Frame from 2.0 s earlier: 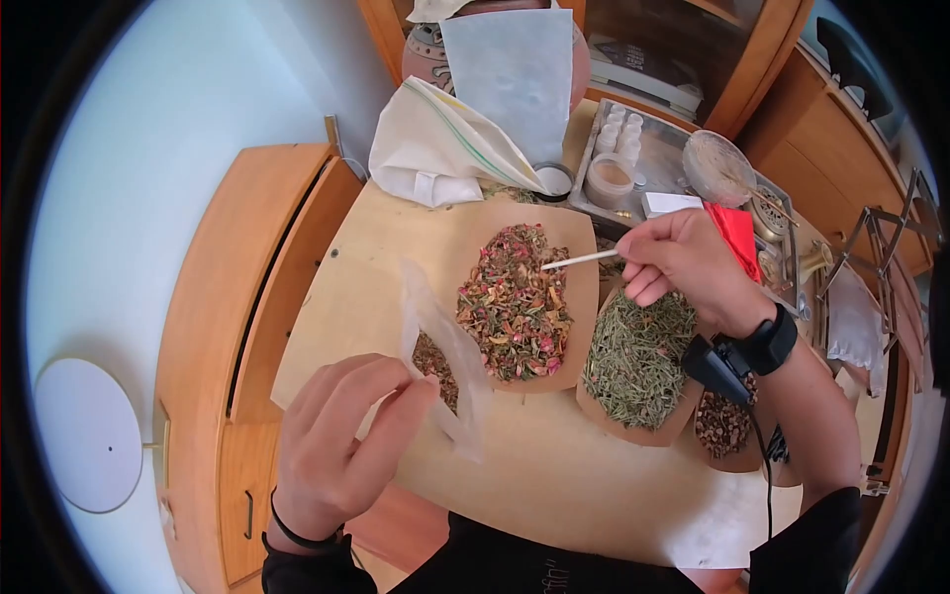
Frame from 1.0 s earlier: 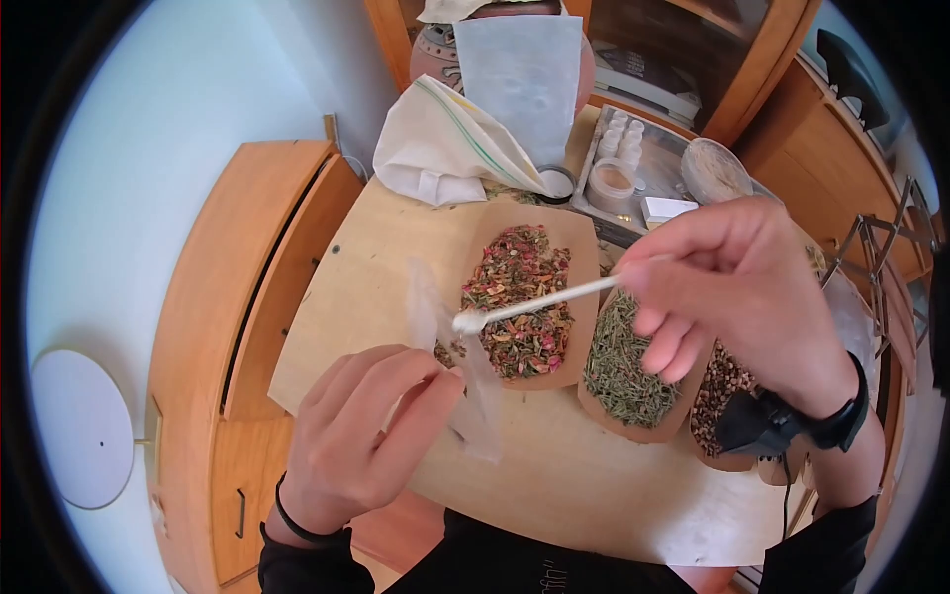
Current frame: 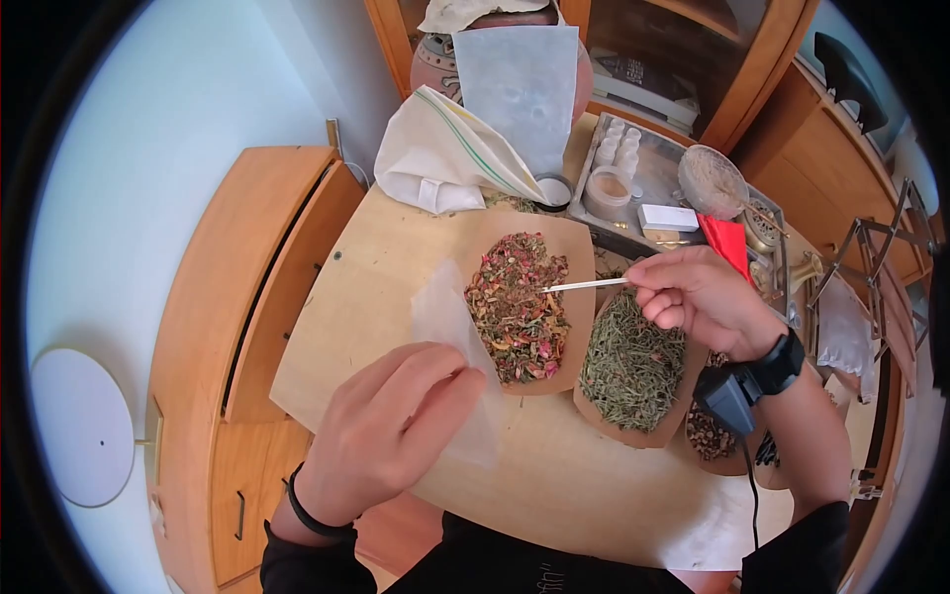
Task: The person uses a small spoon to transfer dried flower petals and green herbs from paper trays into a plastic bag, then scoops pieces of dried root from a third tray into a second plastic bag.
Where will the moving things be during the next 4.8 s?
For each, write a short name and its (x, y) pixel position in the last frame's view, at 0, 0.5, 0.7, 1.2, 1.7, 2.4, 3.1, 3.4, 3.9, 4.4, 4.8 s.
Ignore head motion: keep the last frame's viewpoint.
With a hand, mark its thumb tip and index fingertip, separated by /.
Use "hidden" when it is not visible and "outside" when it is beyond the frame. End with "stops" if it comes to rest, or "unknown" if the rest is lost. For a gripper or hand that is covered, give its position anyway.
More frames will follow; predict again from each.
small white spoon: (585, 284) (517, 343) (497, 366) (503, 381) (608, 274) (572, 298) (545, 344) (600, 257) (554, 282) (577, 284) (532, 344)
translucent bag with dried herbs: (457, 361) (452, 375) (436, 385) (458, 408) (451, 407) (457, 403) (469, 395) (467, 393) (466, 385) (462, 396) (461, 400)
left hand: (435, 392)/(468, 374) (417, 402)/(431, 380) (386, 421)/(394, 402) (417, 438)/(426, 425) (406, 437)/(413, 421) (414, 420)/(432, 412) (424, 403)/(450, 390) (423, 407)/(433, 398) (421, 405)/(441, 393) stops
right hand: (640, 270)/(628, 281) (591, 308)/(585, 322) (560, 339)/(558, 355) (562, 358)/(556, 368) (660, 265)/(653, 273) (625, 284)/(616, 292) (636, 306)/(626, 321) (648, 241)/(643, 250) (600, 265)/(596, 275) (654, 258)/(639, 271) (625, 304)/(617, 314)

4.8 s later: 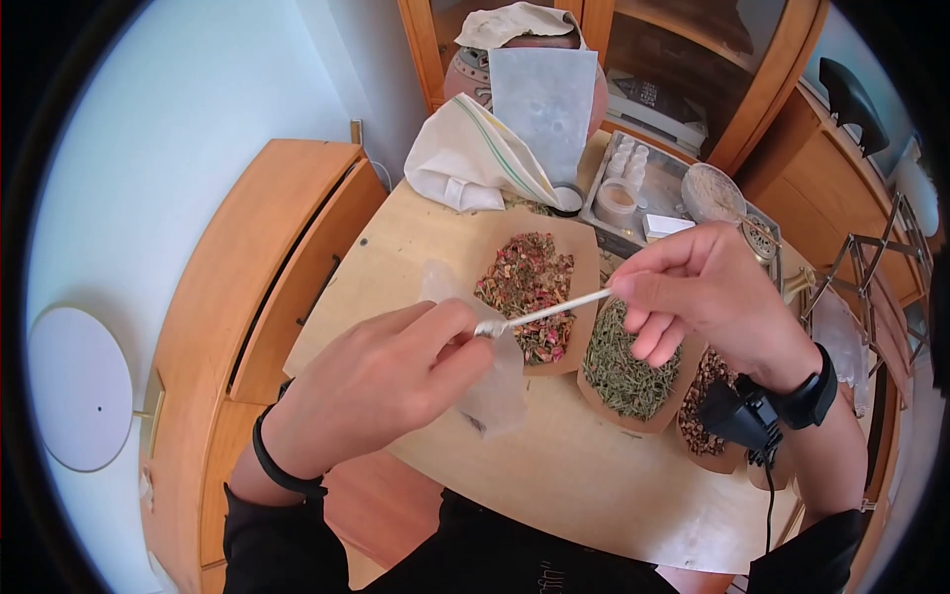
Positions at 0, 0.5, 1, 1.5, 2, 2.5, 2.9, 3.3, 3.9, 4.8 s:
small white spoon: (546, 312) (574, 292) (573, 286) (556, 308) (585, 271) (571, 280) (559, 301) (601, 266) (572, 296) (580, 273)
left hand: (449, 364)/(464, 351) (455, 358)/(455, 357) (455, 358)/(462, 354) (456, 356)/(459, 354) (452, 359)/(464, 356) (448, 357)/(469, 351) (456, 360)/(456, 361) (453, 363)/(459, 357) (440, 379)/(461, 366) (430, 384)/(450, 377)
right hand: (626, 279)/(619, 291) (617, 276)/(614, 283) (624, 272)/(616, 279) (633, 277)/(625, 288) (632, 259)/(628, 265) (615, 264)/(609, 273) (634, 267)/(623, 279) (648, 246)/(644, 255) (612, 278)/(606, 286) (652, 253)/(647, 267)

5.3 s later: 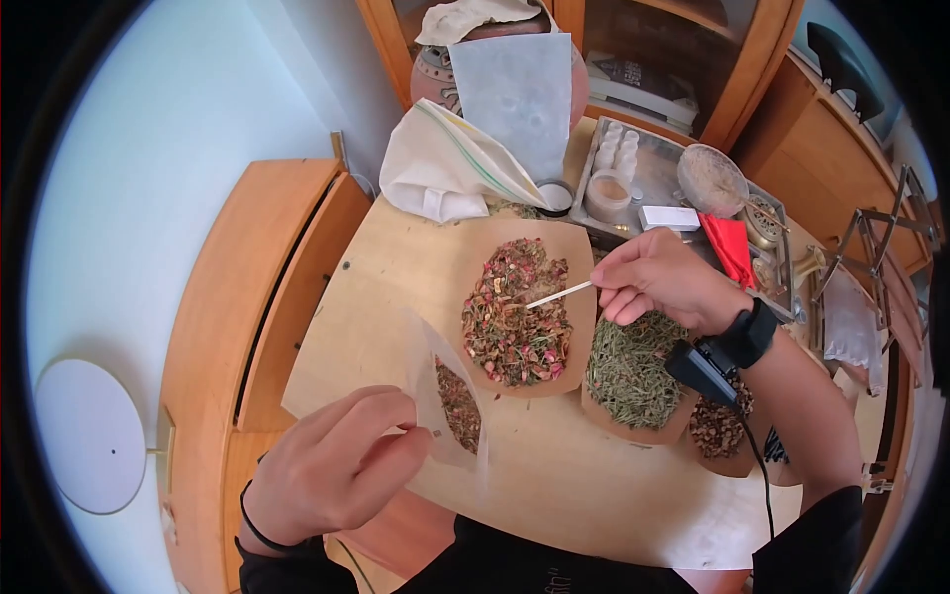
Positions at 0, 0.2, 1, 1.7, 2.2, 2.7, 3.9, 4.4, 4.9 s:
small white spoon: (558, 296) (552, 297) (543, 351) (526, 342) (597, 310) (579, 329) (605, 293) (566, 313) (563, 320)
translucent bag with dried herbs: (453, 407) (451, 404) (461, 402) (400, 415) (386, 392) (428, 384) (455, 383) stops
left hand: (395, 444)/(409, 439) (399, 439)/(406, 433) (417, 433)/(433, 424) (322, 445)/(331, 443) (324, 404)/(330, 406) (360, 404)/(380, 404) (422, 415)/(435, 401) (414, 410)/(419, 400) (428, 419)/(428, 407)
right hand: (602, 273)/(601, 282) (589, 274)/(588, 284) (627, 304)/(620, 318) (581, 330)/(574, 345) (655, 306)/(646, 315) (622, 313)/(618, 325) (667, 280)/(658, 290) (615, 295)/(609, 305) (654, 283)/(640, 300)

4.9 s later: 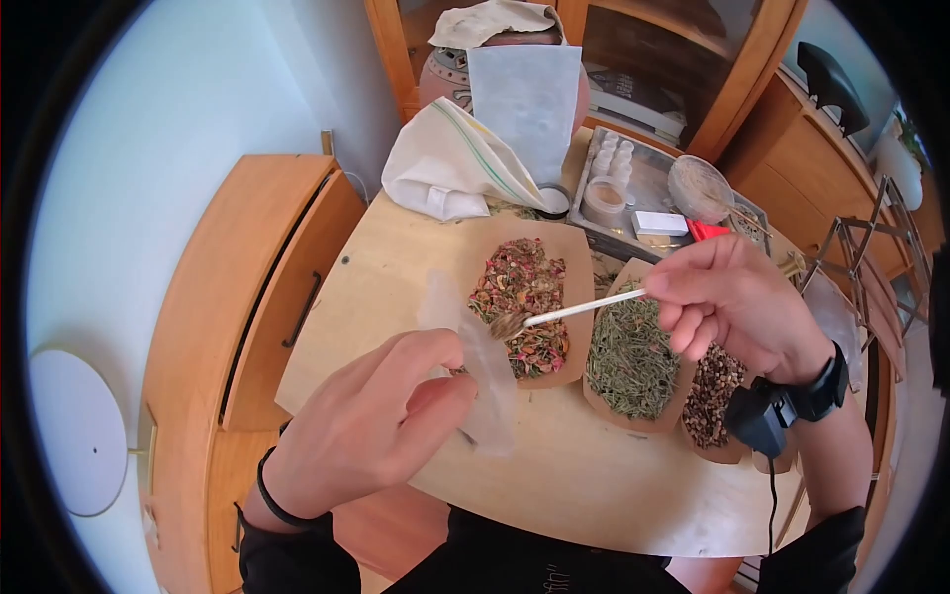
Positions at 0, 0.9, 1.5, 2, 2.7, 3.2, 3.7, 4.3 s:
small white spoon: (576, 309) (565, 314) (556, 331) (566, 306) (584, 308) (599, 284) (552, 299) (557, 335)
left hand: (448, 404)/(450, 390) (436, 402)/(436, 394) (457, 395)/(463, 365) (450, 403)/(457, 394) (457, 406)/(460, 398) (450, 408)/(459, 398) (448, 404)/(456, 395) (451, 399)/(460, 389)
right hand: (659, 275)/(645, 292) (613, 297)/(608, 306) (644, 299)/(633, 310) (611, 290)/(608, 300) (657, 280)/(648, 296) (657, 270)/(648, 278) (600, 282)/(596, 293) (642, 297)/(633, 312)

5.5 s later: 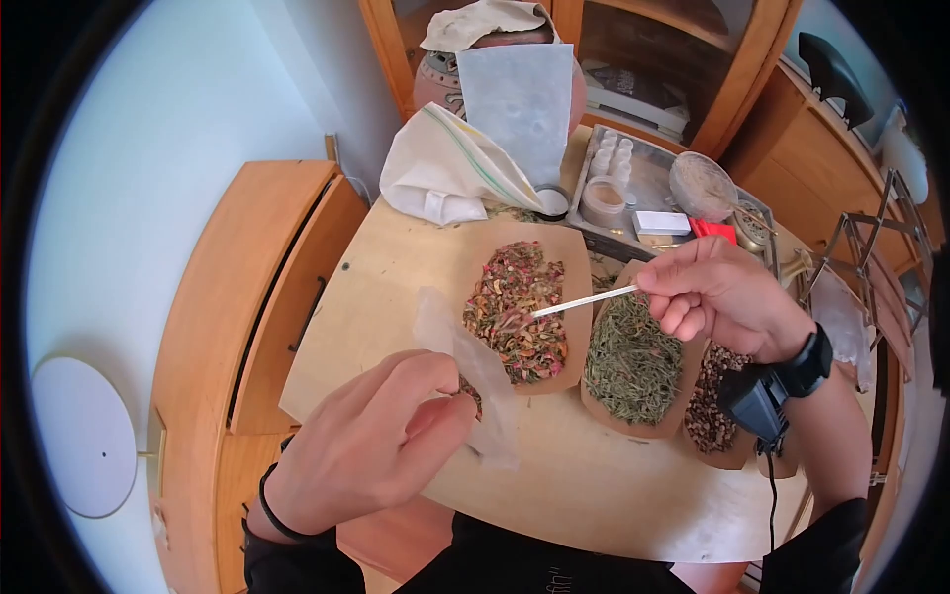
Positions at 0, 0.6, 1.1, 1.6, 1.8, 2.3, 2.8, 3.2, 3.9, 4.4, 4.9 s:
small white spoon: (577, 303) (587, 320) (573, 314) (550, 343) (599, 292) (563, 323) (567, 320) (597, 286) (566, 313) (548, 344) (561, 328)
right hand: (648, 278)/(637, 290) (638, 299)/(633, 305) (624, 297)/(617, 307) (638, 306)/(633, 324) (661, 271)/(656, 283) (606, 301)/(600, 311) (646, 281)/(640, 301) (664, 268)/(657, 279) (620, 293)/(613, 304) (642, 304)/(633, 321) (605, 302)/(602, 309)

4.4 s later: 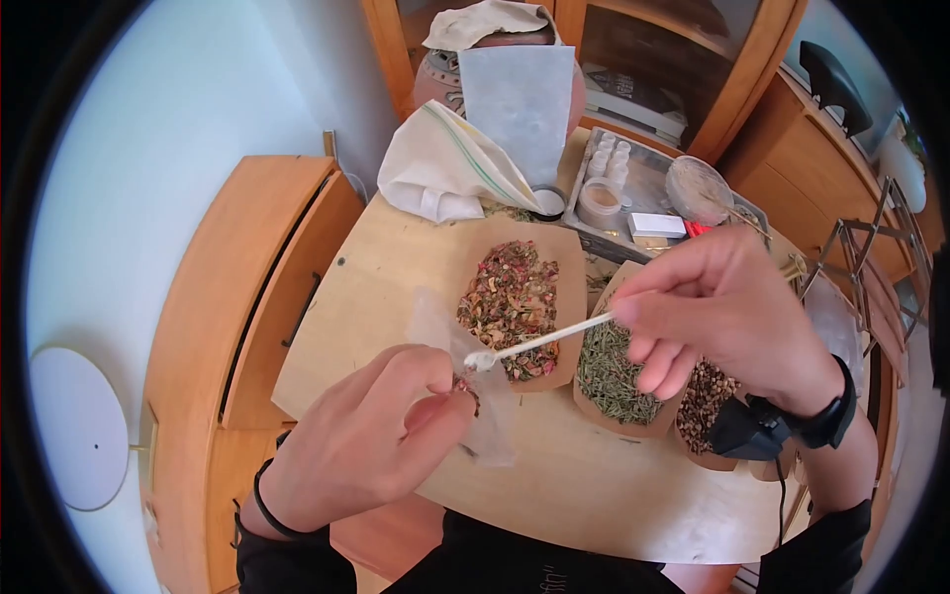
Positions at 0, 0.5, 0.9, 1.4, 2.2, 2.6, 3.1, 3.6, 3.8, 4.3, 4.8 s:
small white spoon: (542, 340) (555, 327) (554, 320) (537, 337) (552, 318) (565, 314) (583, 290) (561, 332) (561, 331) (574, 310) (591, 292)
translucent bag with dried herbs: (465, 382) (460, 378) (458, 380) (463, 381) (455, 384) (456, 384) (447, 392) (449, 389) (454, 390) (466, 383) (462, 386)
left hand: (445, 418)/(441, 408) (435, 418)/(439, 409) (431, 422)/(433, 413) (432, 421)/(437, 410) (418, 424)/(429, 419) (425, 424)/(427, 419) (403, 435)/(410, 428) (407, 435)/(411, 427) (409, 431)/(427, 428) (433, 423)/(447, 417) (424, 423)/(437, 417)
right hand: (635, 302)/(626, 319) (599, 302)/(596, 309) (608, 301)/(601, 310) (627, 304)/(619, 318) (597, 299)/(591, 308) (637, 290)/(627, 302) (658, 273)/(648, 282) (598, 313)/(597, 324) (600, 315)/(598, 325) (650, 283)/(637, 299) (644, 278)/(639, 286)

